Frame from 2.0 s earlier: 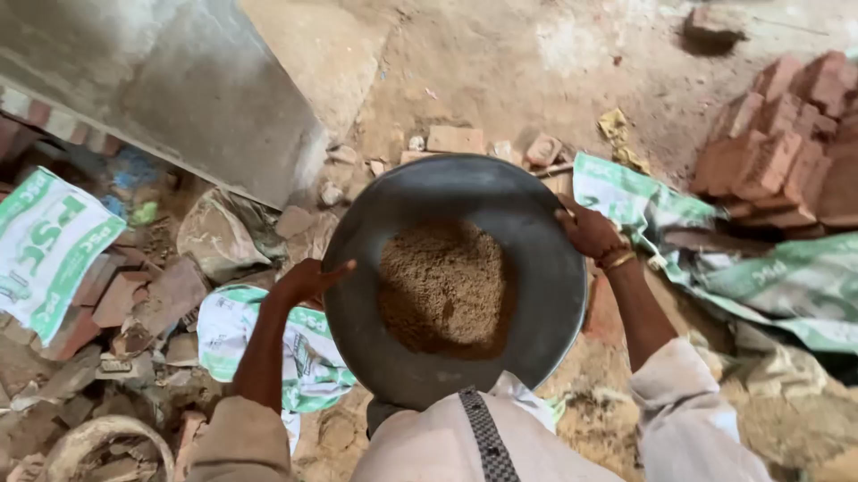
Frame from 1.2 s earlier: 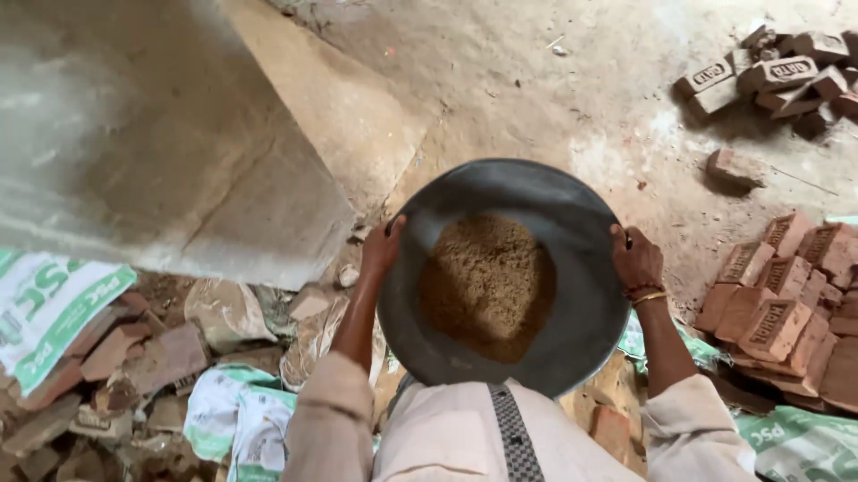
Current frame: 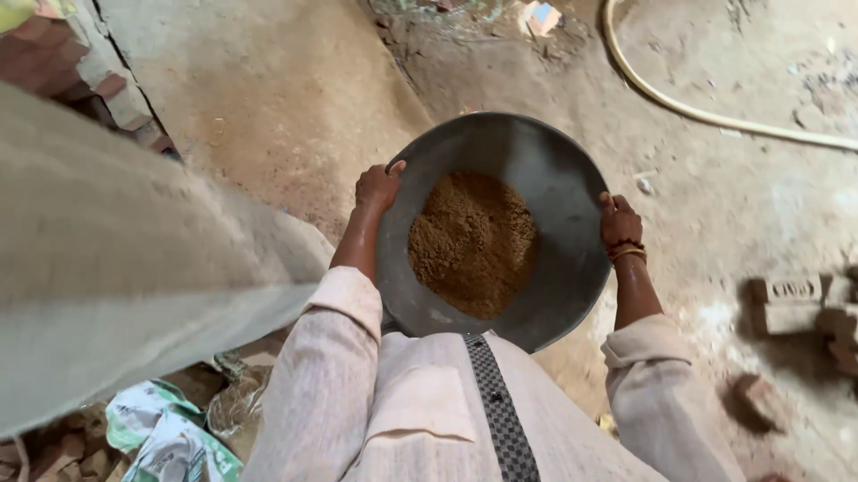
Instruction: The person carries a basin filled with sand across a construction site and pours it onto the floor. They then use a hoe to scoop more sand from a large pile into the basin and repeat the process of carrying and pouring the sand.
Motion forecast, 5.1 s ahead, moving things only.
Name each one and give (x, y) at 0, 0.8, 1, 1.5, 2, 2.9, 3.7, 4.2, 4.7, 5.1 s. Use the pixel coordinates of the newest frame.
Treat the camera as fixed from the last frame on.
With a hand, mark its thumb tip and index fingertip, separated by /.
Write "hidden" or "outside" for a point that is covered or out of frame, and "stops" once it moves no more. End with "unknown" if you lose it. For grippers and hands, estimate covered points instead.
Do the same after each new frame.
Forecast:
grey metal basin: (492, 234) outside outside outside outside outside outside outside outside outside
left hand: (403, 163)/(389, 185) outside/(285, 5) outside outside outside outside outside unknown
right hand: (605, 192)/(608, 200) outside outside outside outside outside outside outside outside outside

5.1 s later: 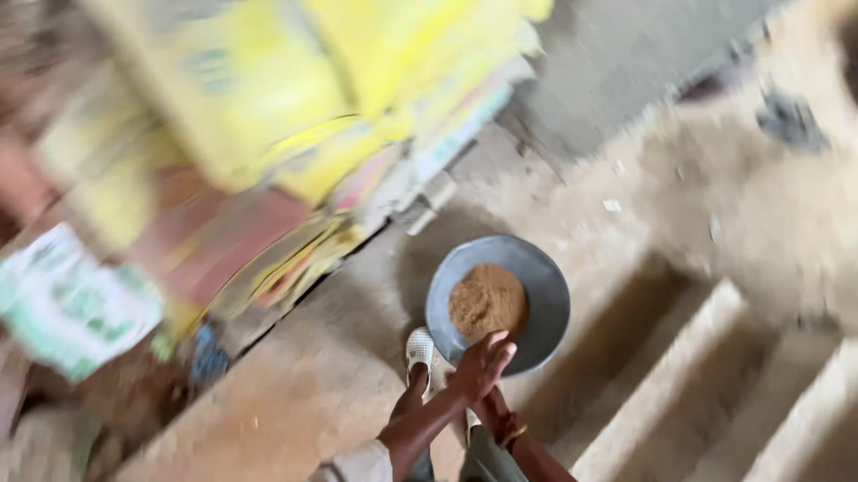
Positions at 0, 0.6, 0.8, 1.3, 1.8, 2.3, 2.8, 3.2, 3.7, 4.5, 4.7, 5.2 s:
left hand: (504, 343)/(498, 331) outside outside outside outside outside outside outside outside outside outside outside
right hand: (481, 363)/(463, 357) outside outside outside outside outside outside outside outside outside outside outside

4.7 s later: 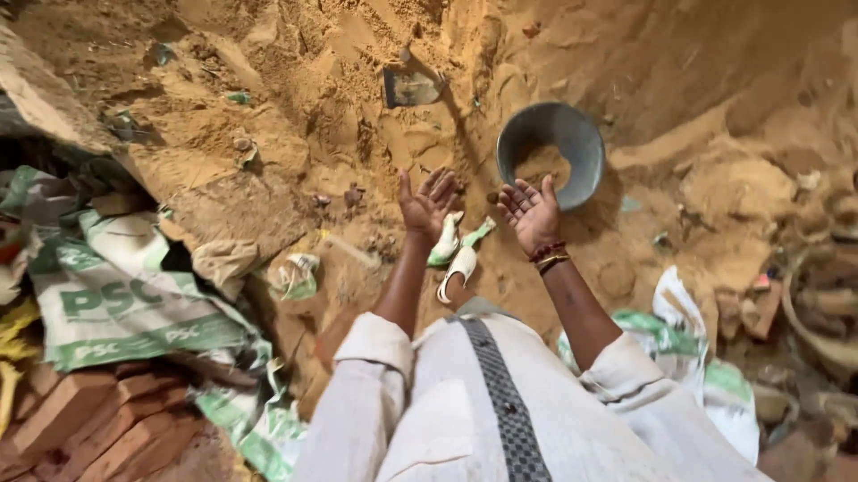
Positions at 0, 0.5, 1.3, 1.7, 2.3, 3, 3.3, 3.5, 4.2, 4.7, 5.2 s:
wooden-handled hoe: (412, 75) (412, 75) (427, 35) outside (424, 38) (389, 70) (374, 65) (400, 78) (467, 85) (489, 103) (561, 134)
left hand: (397, 173)/(437, 166) (397, 69)/(408, 92) outside/(432, 5) outside (460, 16)/(464, 22) (421, 36)/(423, 43) (392, 18)/(394, 26) (420, 45)/(418, 56) (478, 63)/(481, 69) (464, 62)/(467, 67) (546, 65)/(548, 76)
right hand: (551, 177)/(519, 182) (517, 50)/(496, 66) outside outside (473, 6)/(472, 4) (472, 58)/(469, 46) (446, 45)/(444, 38) (468, 47)/(467, 44) (476, 24)/(482, 35) (506, 38)/(506, 47) (632, 134)/(637, 135)

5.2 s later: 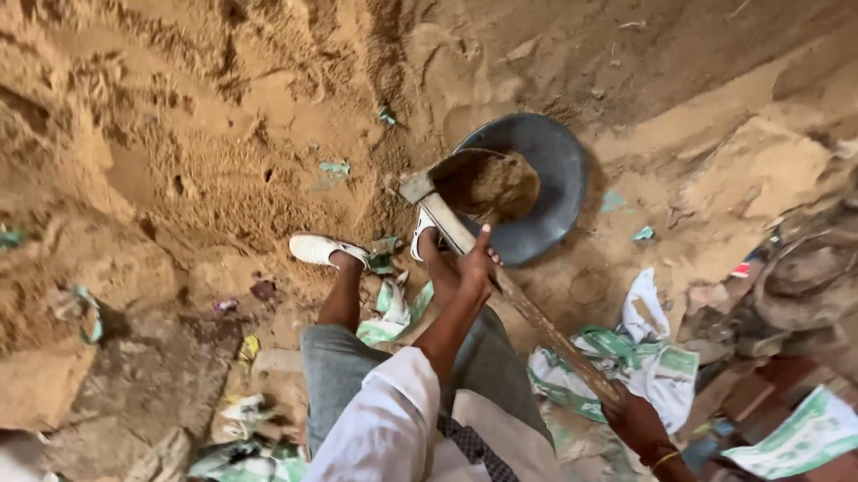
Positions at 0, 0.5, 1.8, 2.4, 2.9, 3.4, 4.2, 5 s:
wooden-handled hoe: (509, 288) (385, 166) (458, 275) (436, 171) (371, 134) (377, 182) (482, 270) (314, 111)
left hand: (479, 224)/(484, 244) (396, 165)/(396, 179) (438, 211)/(443, 230) (451, 140)/(450, 156) (390, 150)/(390, 160) (391, 189)/(389, 197) (511, 222)/(505, 231) (339, 158)/(323, 138)
right hand: (598, 399)/(606, 380) (403, 272)/(412, 259) (540, 412)/(551, 375) (504, 335)/(515, 308) (387, 222)/(391, 213) (365, 254)/(373, 244) (542, 416)/(548, 392) (527, 269)/(535, 260)

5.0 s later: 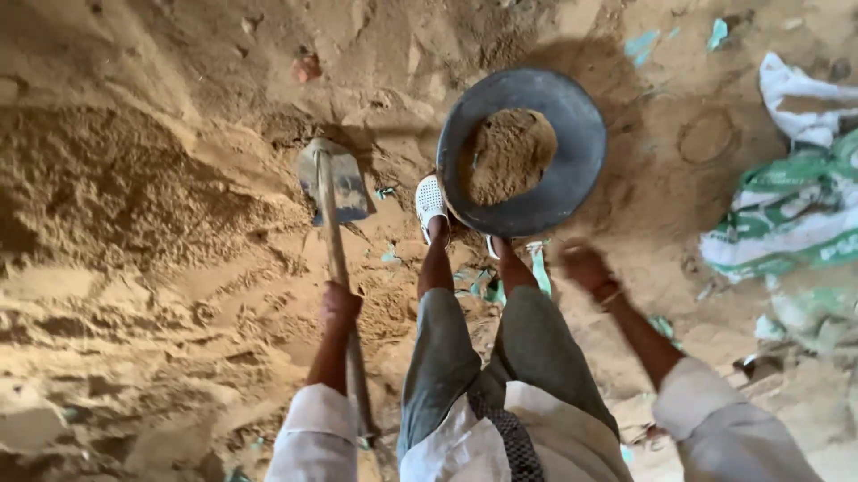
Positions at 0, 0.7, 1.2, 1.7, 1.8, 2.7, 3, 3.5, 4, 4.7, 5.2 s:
dark grey metal basin: (520, 151) (520, 151) (521, 159) (529, 175) (539, 203) (670, 322) (744, 399) (689, 479) (700, 476) outside outside
wooden-handled hoe: (337, 261) (339, 204) (339, 204) (339, 204) (339, 204) hidden hidden hidden hidden hidden hidden
left hand: (355, 299)/(338, 295) (421, 199)/(409, 177) (468, 112)/(448, 110) (465, 124)/(451, 130) (470, 140)/(465, 131) (803, 167)/(712, 143) outside outside outside outside outside
right hand: (547, 258)/(553, 240) (559, 236)/(560, 231) (606, 150)/(612, 143) (624, 157)/(623, 159) (641, 185)/(641, 182) (844, 425)/(824, 409) outside outside outside outside outside

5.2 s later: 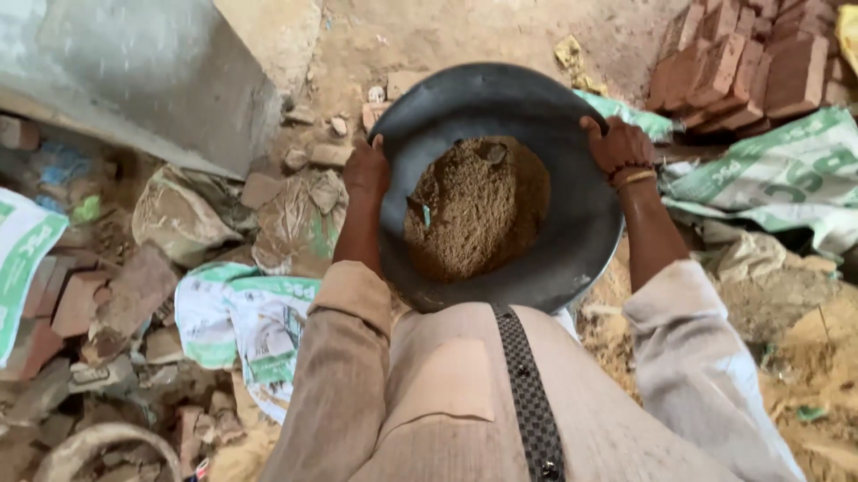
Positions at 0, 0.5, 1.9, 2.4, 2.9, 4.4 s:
dark grey metal basin: (493, 190) (492, 79) outside outside outside outside
left hand: (378, 137)/(365, 147) (383, 29)/(369, 43) outside outside outside outside
right hand: (584, 120)/(608, 133) outside/(592, 12) outside outside outside outside

